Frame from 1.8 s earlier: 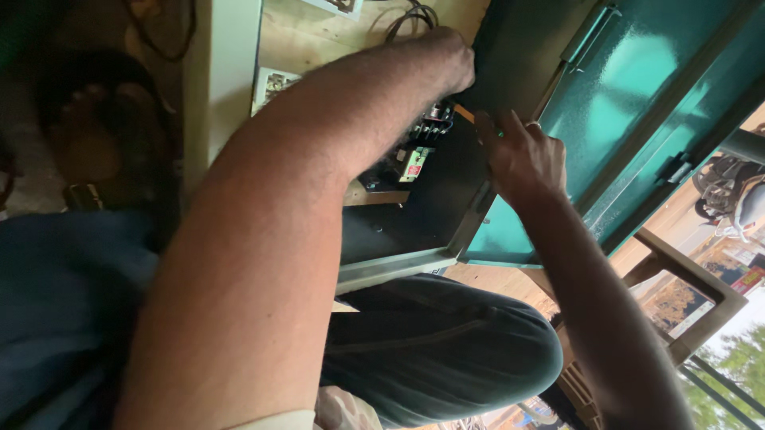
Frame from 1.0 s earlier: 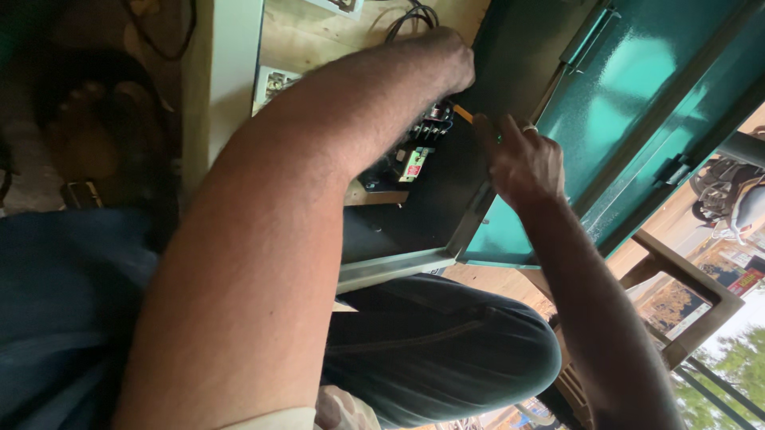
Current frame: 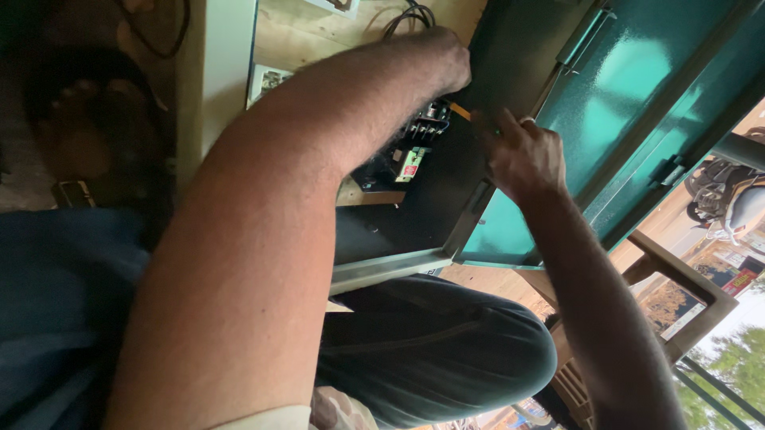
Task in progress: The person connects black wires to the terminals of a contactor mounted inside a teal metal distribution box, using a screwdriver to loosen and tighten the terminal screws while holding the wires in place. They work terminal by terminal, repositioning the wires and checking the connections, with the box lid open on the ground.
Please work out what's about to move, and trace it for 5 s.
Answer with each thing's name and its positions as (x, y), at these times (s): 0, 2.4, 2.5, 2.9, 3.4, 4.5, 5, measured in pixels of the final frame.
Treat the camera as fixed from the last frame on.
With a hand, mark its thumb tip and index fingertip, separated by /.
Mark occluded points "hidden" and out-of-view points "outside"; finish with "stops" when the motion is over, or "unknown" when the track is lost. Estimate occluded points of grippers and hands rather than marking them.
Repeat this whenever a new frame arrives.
orange screwdriver with green handle: (467, 116) (396, 305) (388, 319) (400, 366) (369, 350) (360, 425) (361, 403)
right hand: (485, 136)/(476, 115) (419, 342)/(411, 302) (409, 354)/(406, 316) (409, 395)/(420, 359) (386, 366)/(384, 331) (385, 426)/(373, 408) (376, 411)/(366, 391)

